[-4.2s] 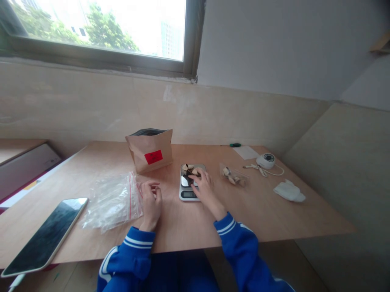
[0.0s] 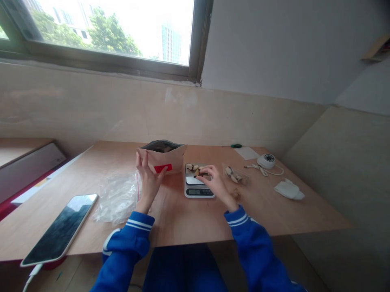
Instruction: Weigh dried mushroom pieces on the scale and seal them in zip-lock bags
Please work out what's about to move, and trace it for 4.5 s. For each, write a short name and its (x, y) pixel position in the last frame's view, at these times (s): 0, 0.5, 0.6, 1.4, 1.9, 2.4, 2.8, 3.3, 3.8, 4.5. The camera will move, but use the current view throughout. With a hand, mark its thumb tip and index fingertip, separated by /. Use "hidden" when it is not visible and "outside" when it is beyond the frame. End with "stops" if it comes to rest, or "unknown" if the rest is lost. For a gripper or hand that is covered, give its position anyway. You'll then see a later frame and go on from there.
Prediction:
pile of clear zip-lock bags: (117, 199) (117, 199) (117, 199) (117, 199) (117, 199) (120, 207) (123, 212) stops
clear zip-lock bag with red strip: hidden hidden hidden hidden hidden (143, 209) (177, 189) (187, 199) (182, 187) (175, 188)
tan oval mushroom slice: (205, 178) (205, 178) (205, 178) (205, 178) (205, 178) (205, 178) (205, 178) (205, 178) (204, 177) (174, 199)
left hand: (166, 168)/(146, 152) (161, 174)/(145, 162) (160, 173)/(146, 161) (156, 173)/(143, 163) (133, 180)/(136, 172) (144, 211)/(147, 205) (175, 198)/(176, 185) (180, 198)/(177, 188) (176, 184)/(173, 178) (169, 187)/(167, 178)
right hand: (196, 175)/(199, 173) (198, 165)/(194, 164) (193, 163)/(190, 164) (230, 193)/(221, 191) (232, 199)/(224, 199) (219, 206)/(211, 206) (176, 205)/(172, 201) (195, 192)/(193, 194) (206, 179)/(206, 177) (195, 178)/(192, 174)

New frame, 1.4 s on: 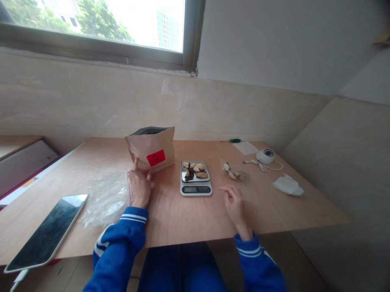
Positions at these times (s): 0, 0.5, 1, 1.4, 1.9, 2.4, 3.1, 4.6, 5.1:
pile of clear zip-lock bags: (108, 199) (108, 199) (112, 208) (111, 216) stops
clear zip-lock bag with red strip: hidden hidden (136, 208) (170, 190) (181, 199) (175, 187) (168, 187) (168, 193) (172, 193)
bunch of pale and dark mushroom slices: (193, 170) (193, 170) (193, 170) (193, 170) (193, 170) (193, 170) (190, 172) (171, 170) (172, 192)
tan oval mushroom slice: (202, 175) (202, 175) (202, 175) (202, 175) (202, 175) (201, 174) (168, 200) hidden hidden
left hand: (150, 171)/(136, 161) (123, 180)/(126, 171) (138, 211)/(141, 204) (166, 200)/(169, 184) (173, 199)/(171, 187) (169, 184)/(166, 177) (161, 187)/(160, 176) (161, 187)/(159, 176) (160, 189)/(161, 178)
right hand: (227, 191)/(218, 189) (229, 197)/(221, 196) (216, 205)/(207, 205) (169, 207)/(165, 202) (189, 191)/(187, 193) (203, 176)/(203, 174) (191, 176)/(188, 171) (176, 174)/(173, 170) (175, 164)/(168, 164)

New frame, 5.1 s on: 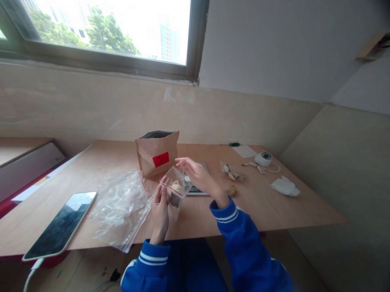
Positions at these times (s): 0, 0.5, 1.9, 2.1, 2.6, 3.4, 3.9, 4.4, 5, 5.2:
clear zip-lock bag with red strip: (175, 191) (182, 195) (200, 198) (201, 200) (196, 202) (198, 196) (196, 194) (191, 197) (183, 200) (182, 200)
bunch of pale and dark mushroom slices: (176, 189) (182, 197) (202, 202) (204, 203) (198, 206) (199, 199) (197, 197) (192, 200) (183, 206) (182, 205)
left hand: (165, 186)/(165, 177) (162, 181)/(180, 177) (178, 192)/(178, 190) (179, 195)/(179, 195) (172, 189)/(171, 190) (171, 191)/(169, 189) (170, 191)/(169, 190) (164, 199)/(163, 198) (162, 198)/(162, 196) (167, 197)/(166, 195)
right hand: (180, 162)/(173, 162) (194, 172)/(195, 173) (227, 181)/(219, 182) (228, 180)/(221, 180) (226, 185)/(219, 184) (226, 183)/(222, 186) (224, 183)/(216, 181) (218, 186)/(214, 185) (209, 191)/(201, 190) (203, 193)/(197, 188)

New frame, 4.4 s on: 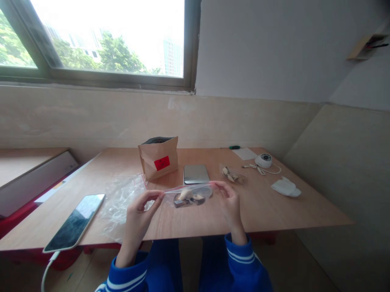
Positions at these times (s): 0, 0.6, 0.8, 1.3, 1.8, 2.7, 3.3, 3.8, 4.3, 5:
clear zip-lock bag with red strip: (188, 195) (180, 199) (180, 199) (180, 206) (183, 204) (183, 209) (185, 213) (183, 213) (175, 213) (176, 214)
bunch of pale and dark mushroom slices: (189, 199) (180, 204) (180, 203) (180, 210) (182, 207) (183, 212) (185, 215) (183, 215) (176, 214) (177, 217)
left hand: (163, 198)/(162, 197) (161, 196)/(161, 195) (165, 195)/(165, 194) (161, 201)/(159, 200) (167, 202)/(166, 196) (170, 202)/(168, 202) (177, 206)/(177, 204) (176, 205)/(174, 205) (176, 207)/(175, 206) (175, 209)/(175, 208)
right hand: (212, 185)/(209, 185) (204, 190)/(198, 189) (199, 192)/(194, 188) (199, 193)/(196, 194) (198, 194)/(195, 187) (197, 199)/(195, 200) (196, 201)/(192, 203) (197, 202)/(194, 197) (177, 205)/(178, 207) (178, 207)/(178, 206)

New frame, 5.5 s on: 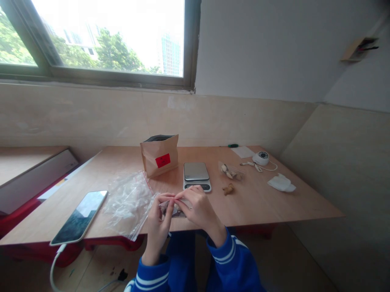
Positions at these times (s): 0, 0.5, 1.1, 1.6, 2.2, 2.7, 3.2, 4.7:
clear zip-lock bag with red strip: (174, 208) (174, 205) (176, 208) (176, 208) (178, 212) (230, 168) (222, 166) (222, 166)
bunch of pale and dark mushroom slices: (175, 210) (174, 207) (178, 211) (179, 210) (179, 215) (231, 169) (221, 167) (221, 167)
tan knobbly mushroom piece: (229, 189) (229, 189) (229, 189) (229, 189) (229, 189) (229, 189) (229, 189) (197, 170)
left hand: (173, 201)/(173, 201) (172, 199)/(172, 199) (172, 200)/(173, 198) (171, 201)/(171, 198) (157, 196)/(163, 201) (166, 197)/(174, 198) (162, 200)/(166, 203) (154, 175)/(147, 168)
right hand: (176, 199)/(176, 202) (176, 197)/(174, 199) (177, 198)/(173, 198) (184, 197)/(178, 194) (194, 197)/(191, 198) (244, 157)/(244, 161) (229, 168)/(235, 170) (196, 167)/(193, 161)

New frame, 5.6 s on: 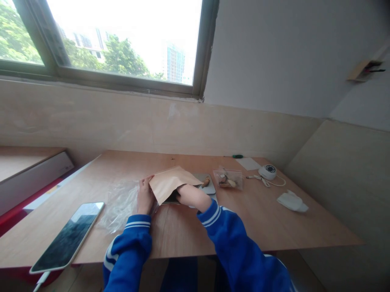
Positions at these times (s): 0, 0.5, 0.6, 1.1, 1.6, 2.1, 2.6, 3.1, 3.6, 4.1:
brown paper pouch with red label: (172, 184) (172, 186) (172, 185) (172, 179) (172, 176) (171, 172) (166, 175) (169, 177) (166, 177) (172, 175)

